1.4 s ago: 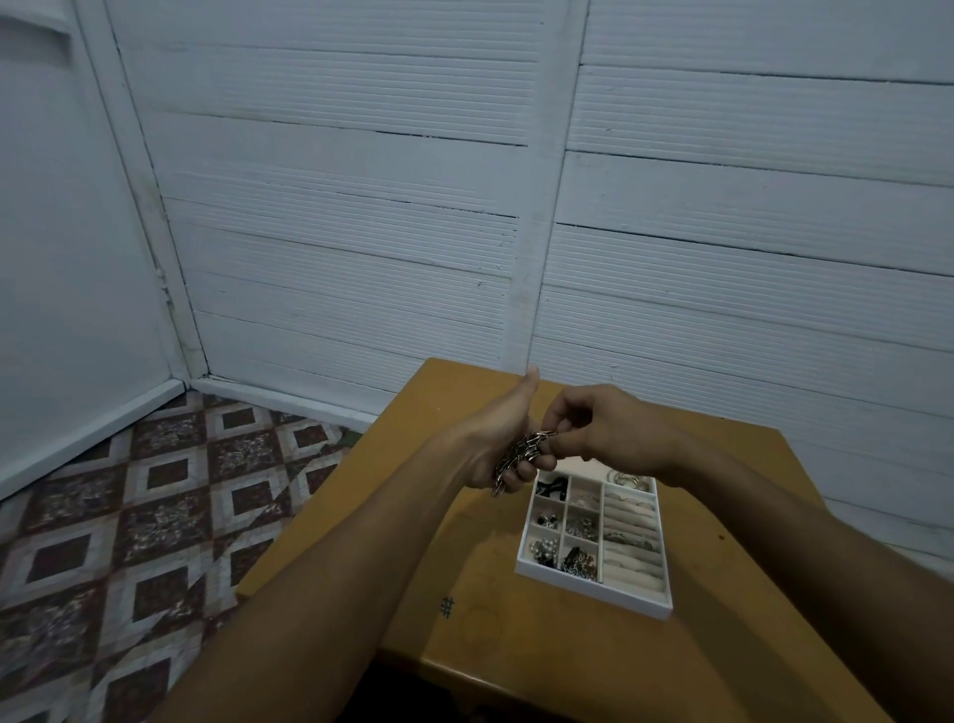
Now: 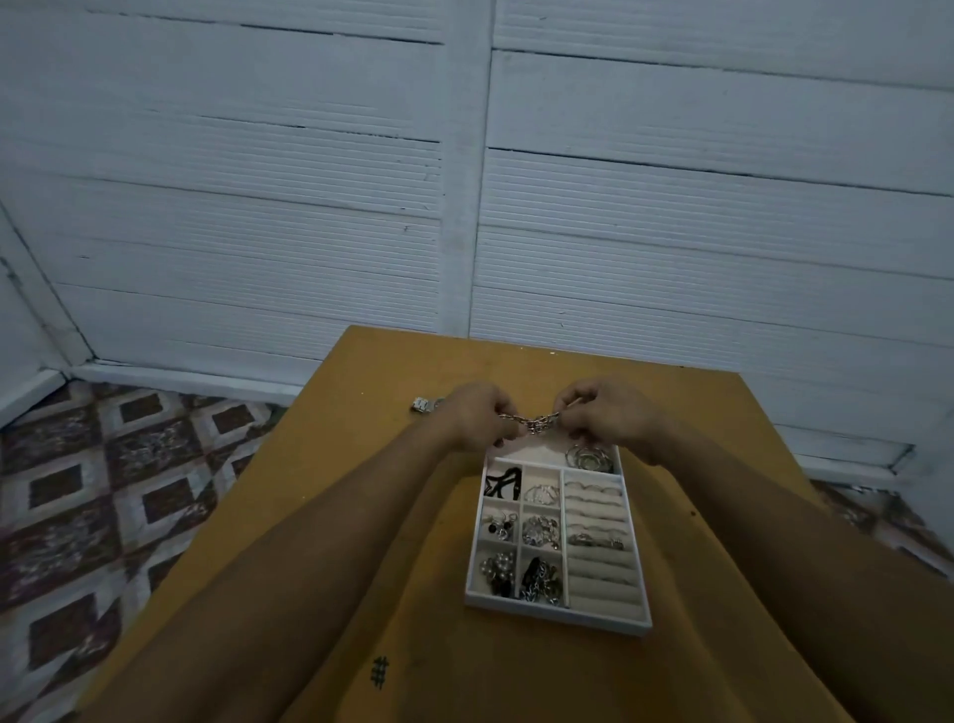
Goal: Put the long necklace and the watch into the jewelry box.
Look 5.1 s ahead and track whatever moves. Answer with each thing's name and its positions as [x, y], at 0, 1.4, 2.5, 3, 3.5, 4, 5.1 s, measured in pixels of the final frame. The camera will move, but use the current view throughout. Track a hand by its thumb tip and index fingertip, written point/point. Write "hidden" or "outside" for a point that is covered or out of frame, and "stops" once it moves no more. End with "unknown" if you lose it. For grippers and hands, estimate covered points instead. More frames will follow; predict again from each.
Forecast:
long metallic chain necklace: [534, 423] [530, 441] hidden [550, 439] stops
silver wristwatch: [428, 405] [428, 405] [428, 405] [421, 409] [431, 403] [528, 440] [530, 457]
left hand: [524, 428]/[517, 428] [523, 442]/[516, 424] [426, 477]/[425, 448] [414, 490]/[410, 460] [451, 484]/[453, 468] [483, 476]/[488, 450] [509, 433]/[501, 441]
right hand: [562, 426]/[560, 424] [537, 443]/[543, 435] [475, 399]/[475, 387] [424, 409]/[441, 404] [427, 408]/[440, 393] [522, 429]/[527, 426] [565, 452]/[550, 448]

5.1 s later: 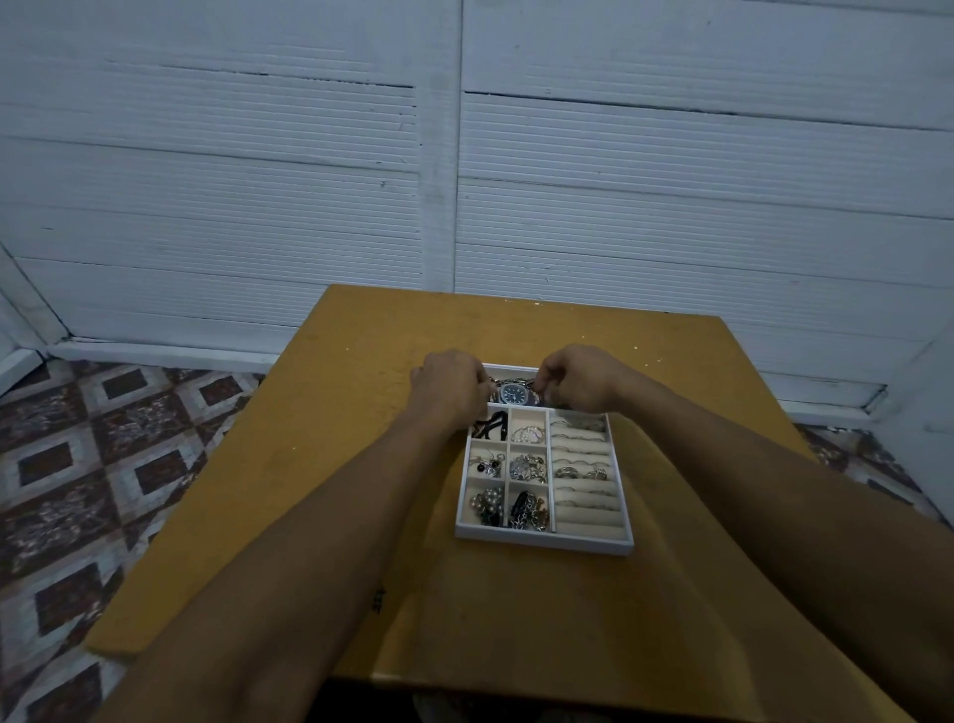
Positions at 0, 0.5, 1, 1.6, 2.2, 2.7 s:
white jewelry box: [544, 459] [544, 459] [544, 459] [544, 459] [542, 455] [538, 422]
left hand: [494, 379]/[487, 388] [494, 380]/[484, 383] [490, 382]/[485, 383] [466, 440]/[459, 405] [469, 473]/[472, 442] [471, 437]/[472, 410]
right hand: [550, 395]/[536, 392] [535, 398]/[540, 401] [541, 398]/[549, 397] [615, 458]/[619, 429] [621, 491]/[602, 463] [616, 450]/[600, 431]

